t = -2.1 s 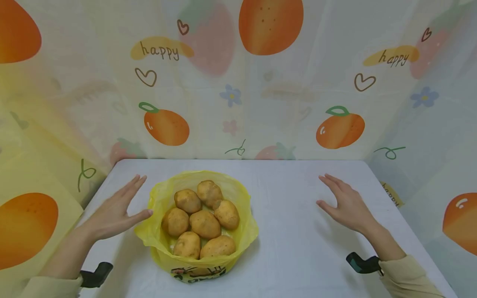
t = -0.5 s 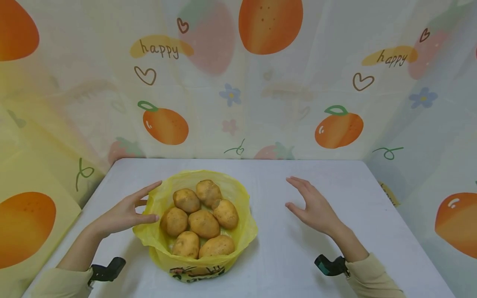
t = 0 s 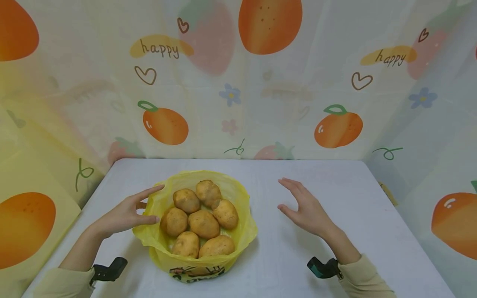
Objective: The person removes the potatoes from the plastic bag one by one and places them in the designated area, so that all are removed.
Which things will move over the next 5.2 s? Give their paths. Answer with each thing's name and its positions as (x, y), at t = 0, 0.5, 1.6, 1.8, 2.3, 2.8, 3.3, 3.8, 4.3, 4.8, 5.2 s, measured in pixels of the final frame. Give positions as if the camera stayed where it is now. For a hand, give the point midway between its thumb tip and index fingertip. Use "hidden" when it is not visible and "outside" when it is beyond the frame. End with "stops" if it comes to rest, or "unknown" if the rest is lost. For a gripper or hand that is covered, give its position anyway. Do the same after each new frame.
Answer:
right hand: (274, 194) (264, 192) (237, 194) (231, 197) (226, 199) (224, 200) (223, 204) (224, 206) (222, 208) stops

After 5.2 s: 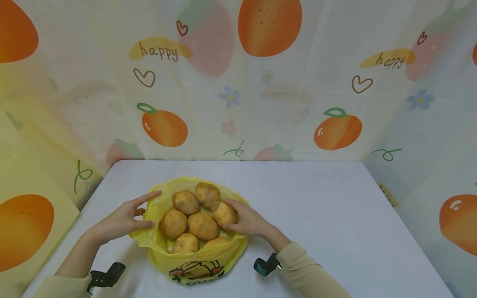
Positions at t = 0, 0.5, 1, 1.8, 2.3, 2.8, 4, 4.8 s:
small yellow-brown potato: (225, 215) (227, 213) (229, 209) (238, 198) (248, 192) (260, 186) (274, 178) (278, 178)
right hand: (220, 211) (222, 210) (224, 206) (235, 198) (245, 192) (256, 186) (270, 177) (275, 177)

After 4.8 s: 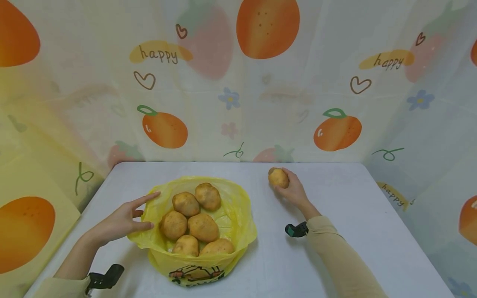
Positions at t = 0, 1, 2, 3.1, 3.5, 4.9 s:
right hand: (275, 178) (273, 177) (273, 177) (276, 175) (277, 173) (236, 195)

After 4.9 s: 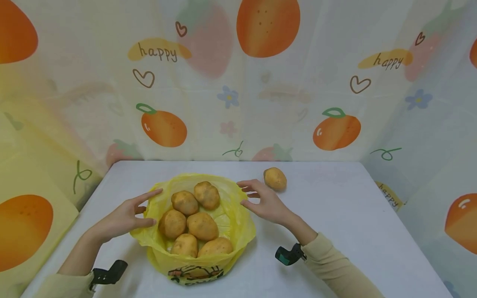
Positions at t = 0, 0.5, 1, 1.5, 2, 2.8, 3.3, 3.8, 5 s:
large oblong potato: (215, 248) (215, 248) (215, 248) (215, 248) (216, 248) (217, 248) (218, 246) (218, 241) (225, 222)
right hand: (235, 194) (220, 207) (213, 224) (210, 236) (211, 243) (211, 247) (212, 247) (215, 237) (226, 218)

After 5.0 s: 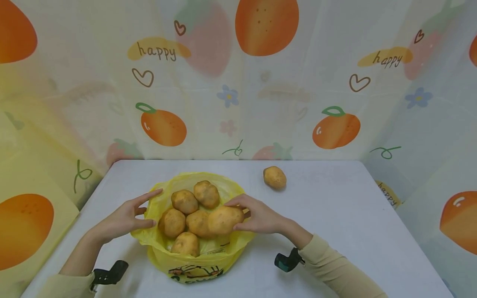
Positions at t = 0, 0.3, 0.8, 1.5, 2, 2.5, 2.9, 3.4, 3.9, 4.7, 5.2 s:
large oblong potato: (225, 220) (231, 213) (243, 201) (262, 186) (277, 179) (289, 172) (296, 169) (299, 170) (299, 174) (296, 175) (295, 175)
right hand: (226, 216) (232, 210) (243, 199) (262, 185) (276, 179) (287, 172) (295, 170) (298, 171) (299, 174) (295, 176) (295, 175)

